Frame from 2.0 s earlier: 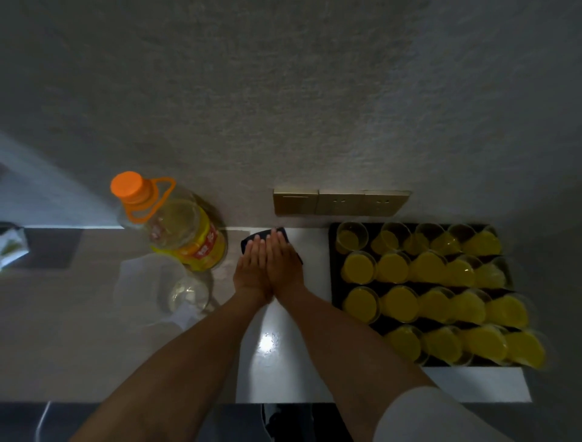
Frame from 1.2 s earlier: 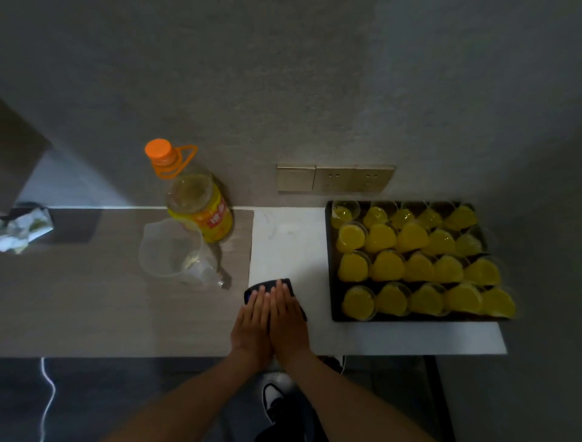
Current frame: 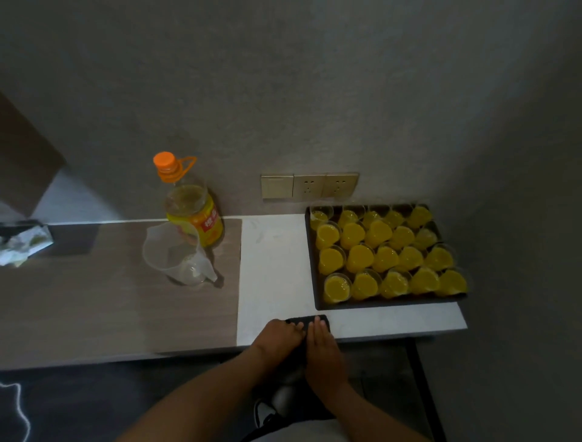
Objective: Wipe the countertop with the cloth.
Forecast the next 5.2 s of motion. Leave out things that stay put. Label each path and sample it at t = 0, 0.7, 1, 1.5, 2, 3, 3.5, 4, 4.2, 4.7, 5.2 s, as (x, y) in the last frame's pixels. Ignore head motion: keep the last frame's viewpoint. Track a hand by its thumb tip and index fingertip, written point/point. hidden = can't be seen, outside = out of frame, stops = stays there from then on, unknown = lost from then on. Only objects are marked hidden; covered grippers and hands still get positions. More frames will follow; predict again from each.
blue and dark gray cloth: (306, 328) (281, 312) (275, 261) (289, 183) (285, 156) (286, 136) (250, 139) (243, 157) (251, 165) (279, 158) (274, 168)
left hand: (292, 342)/(299, 322) (274, 309)/(274, 306) (272, 242)/(273, 240) (249, 122)/(249, 129) (240, 147)/(238, 100) (217, 122)/(220, 107) (274, 78)/(275, 76) (252, 75)/(220, 89) (231, 56)/(225, 97) (252, 82)/(268, 115) (264, 138)/(254, 113)
right hand: (304, 394)/(314, 347) (275, 310)/(275, 313) (280, 243)/(286, 264) (293, 157)/(290, 162) (315, 158)/(313, 139) (352, 123)/(350, 113) (292, 159)/(280, 116) (242, 142)/(240, 141) (260, 118)/(253, 129) (298, 109)/(278, 113) (290, 136)/(295, 104)

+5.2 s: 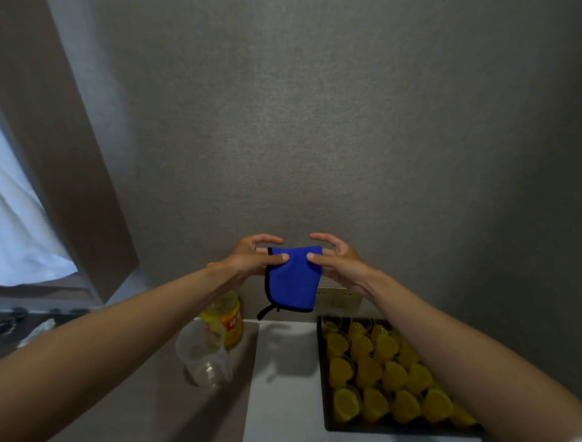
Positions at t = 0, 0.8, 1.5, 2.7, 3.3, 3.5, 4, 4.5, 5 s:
blue and dark gray cloth: (293, 279) (289, 288) (296, 396) (306, 425) stops
clear plastic measuring jug: (204, 353) (204, 353) (204, 353) (204, 353) (204, 353) (204, 353) (205, 348) (221, 351) (267, 344)
left hand: (289, 259)/(283, 242) (277, 265)/(272, 270) (279, 390)/(282, 372) (285, 430)/(297, 400) (268, 379)/(278, 356) (251, 364)/(261, 342) (201, 355)/(201, 309) (220, 371)/(211, 326) (263, 366)/(259, 326)
right hand: (306, 259)/(310, 238) (302, 270)/(304, 271) (305, 379)/(311, 367) outside/(307, 408) (270, 385)/(277, 366) (253, 373)/(259, 354) (209, 361)/(220, 350) (231, 363)/(237, 353) (270, 364)/(280, 345)

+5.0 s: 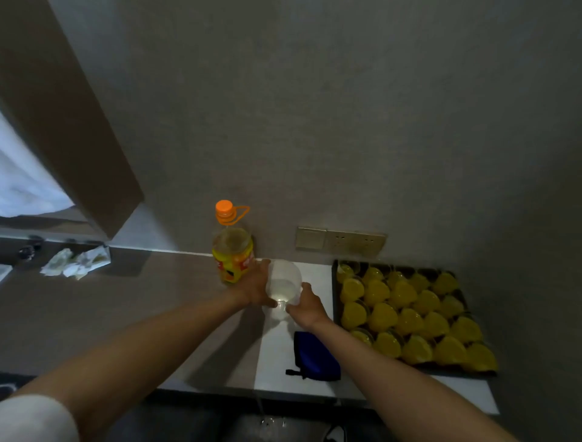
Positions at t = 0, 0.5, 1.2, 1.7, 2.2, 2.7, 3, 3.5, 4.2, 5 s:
clear plastic measuring jug: (283, 287) (324, 293) (331, 302) (329, 304) (325, 307) stops
oil bottle with orange cap: (233, 245) (233, 245) (233, 245) (233, 245) (233, 245) (236, 246) (234, 247) (256, 250) (293, 254) (318, 255)
left hand: (279, 308)/(275, 268) (313, 313)/(311, 265) (315, 316)/(324, 267) (315, 310)/(322, 257) (294, 272)/(289, 237) (244, 246)/(228, 244) (236, 248)/(205, 213) (259, 252)/(235, 220) (296, 254)/(274, 222) (321, 258)/(304, 230)
right hand: (286, 307)/(297, 288) (323, 317)/(334, 294) (323, 325)/(348, 297) (324, 296)/(364, 273) (295, 273)/(316, 253) (247, 260)/(262, 245) (233, 247)/(247, 234) (254, 250)/(269, 232) (303, 241)/(309, 231) (319, 243)/(332, 233)

